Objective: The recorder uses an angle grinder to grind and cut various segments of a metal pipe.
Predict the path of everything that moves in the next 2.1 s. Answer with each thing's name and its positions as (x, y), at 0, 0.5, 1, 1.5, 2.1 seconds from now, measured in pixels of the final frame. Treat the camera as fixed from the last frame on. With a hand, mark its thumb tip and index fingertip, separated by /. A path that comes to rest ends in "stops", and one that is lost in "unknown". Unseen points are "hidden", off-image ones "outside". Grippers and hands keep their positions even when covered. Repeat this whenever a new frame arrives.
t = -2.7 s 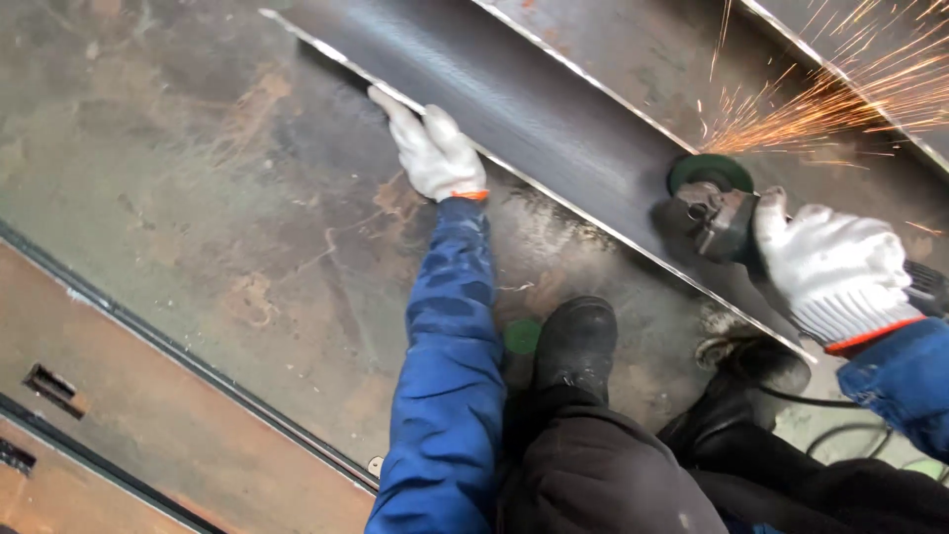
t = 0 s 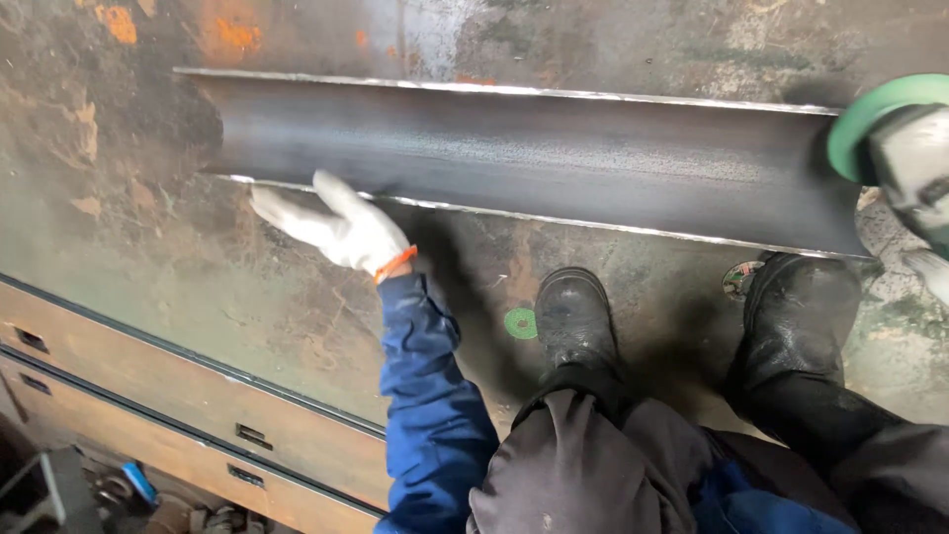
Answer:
angle grinder with green disc: hidden (815, 155) (550, 107) (313, 87) (302, 83)
shorter steel half-pipe: (526, 156) (502, 129) (474, 142) (425, 157) (416, 159)
left hand: (329, 169)/(265, 176) (348, 165)/(299, 162) (369, 171)/(313, 174) (368, 180)/(313, 181) (353, 177)/(308, 177)

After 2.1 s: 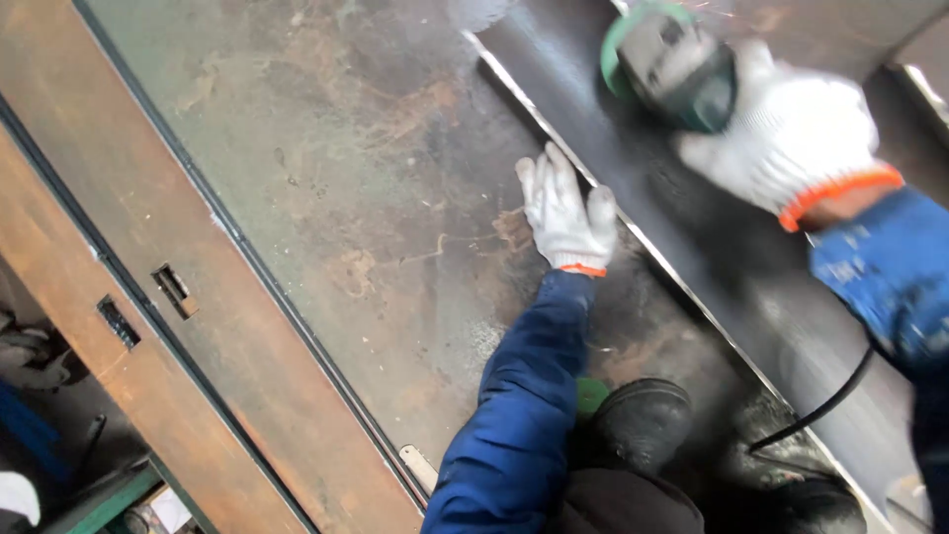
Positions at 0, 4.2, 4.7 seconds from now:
angle grinder with green disc: (697, 89) hidden (850, 410)
shorter steel half-pipe: (697, 223) (711, 256) (719, 254)
left hand: (608, 185)/(551, 146) (625, 181)/(637, 124) (627, 176)/(631, 145)

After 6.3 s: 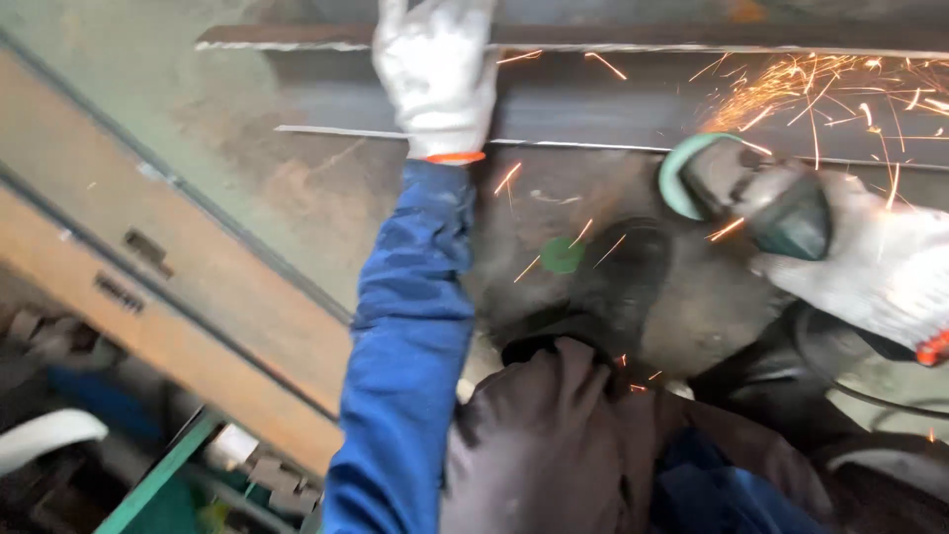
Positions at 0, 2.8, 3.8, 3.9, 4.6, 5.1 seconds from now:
angle grinder with green disc: (789, 212) (880, 142) (451, 178) (482, 177) (881, 236) (902, 352)
shorter steel half-pipe: (615, 92) (581, 176) (581, 176) (581, 176) (581, 176) (587, 103)
left hand: (483, 52)/outside (376, 256)/(338, 253) (412, 277)/(375, 270) (412, 276)/(376, 268) (383, 242)/(348, 224) (443, 170)/(426, 151)
right hand: (760, 275)/(812, 207) (901, 203)/(899, 176) (447, 226)/(486, 158) (484, 235)/(513, 165) (822, 307)/(901, 212) (840, 356)/(921, 331)

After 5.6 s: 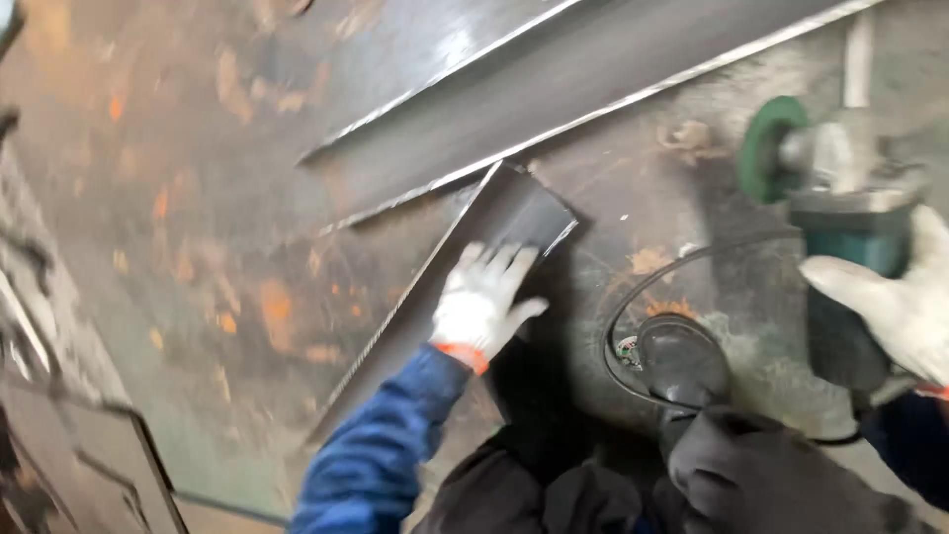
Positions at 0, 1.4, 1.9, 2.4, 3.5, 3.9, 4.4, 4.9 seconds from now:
angle grinder with green disc: (856, 245) hidden (700, 130) (616, 143) (706, 62) (769, 26) outside outside
shorter steel half-pipe: (437, 304) (300, 467) stops
longer steel half-pipe: (623, 59) (623, 59) (565, 79) (573, 64) (583, 35) stops
left hand: (539, 304)/(528, 251) (401, 225)/(345, 127) (421, 201)/(358, 98) (418, 193)/(351, 113) (411, 180)/(340, 114) (412, 181)/(341, 116) (410, 176)/(339, 110) (407, 172)/(340, 104)

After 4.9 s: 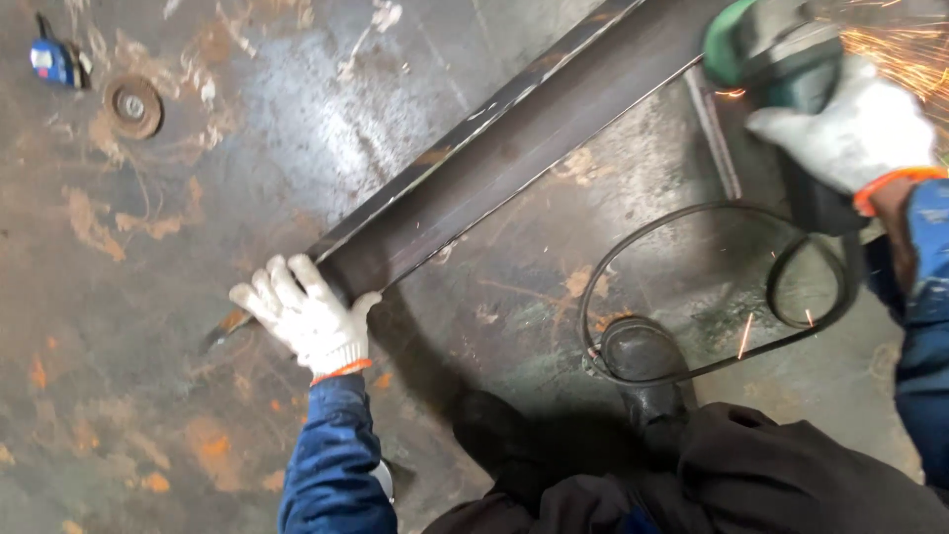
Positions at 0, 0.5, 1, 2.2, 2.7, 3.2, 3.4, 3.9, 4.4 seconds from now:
angle grinder with green disc: (804, 86) (612, 202) (566, 243) (392, 349) (382, 343) (374, 337) (398, 348) (570, 252) (706, 143)
longer steel half-pipe: (534, 122) (471, 172) (445, 207) (428, 219) (378, 225) (386, 214) (393, 213) (430, 240) (413, 237)
left hand: (377, 298)/(298, 253) (373, 309)/(294, 261) (370, 322)/(290, 253) (326, 257)/(334, 252) (325, 274)/(324, 251) (358, 266)/(357, 245) (339, 262)/(340, 241) (299, 305)/(307, 290) (261, 309)/(257, 282)
right hand: (749, 134)/(830, 95) (597, 247)/(652, 193) (552, 295)/(593, 226) (385, 391)/(398, 309) unknown

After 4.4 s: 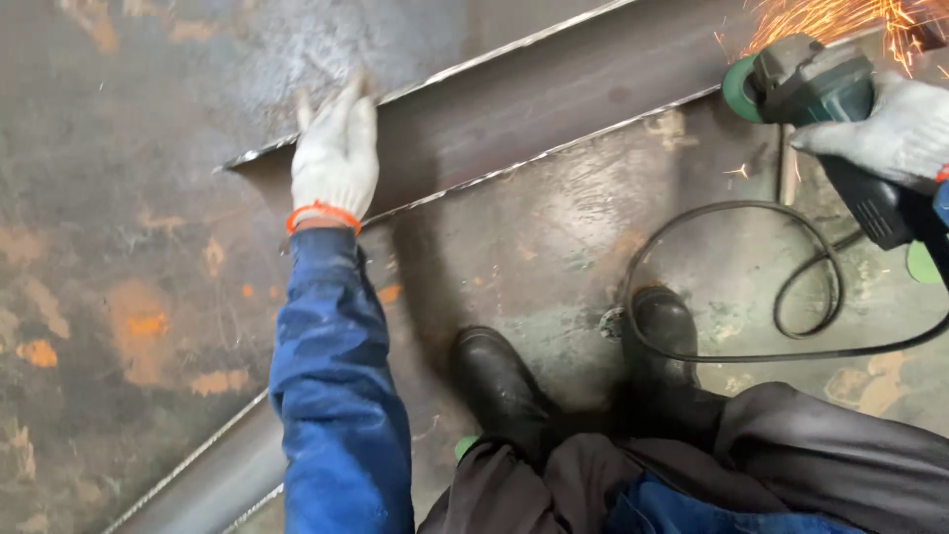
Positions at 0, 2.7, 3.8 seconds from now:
angle grinder with green disc: (838, 107) hidden (360, 228)
longer steel half-pipe: (571, 89) (478, 192) (470, 225)
left hand: (369, 108)/(365, 77) (529, 229)/(517, 223) (513, 251)/(501, 243)

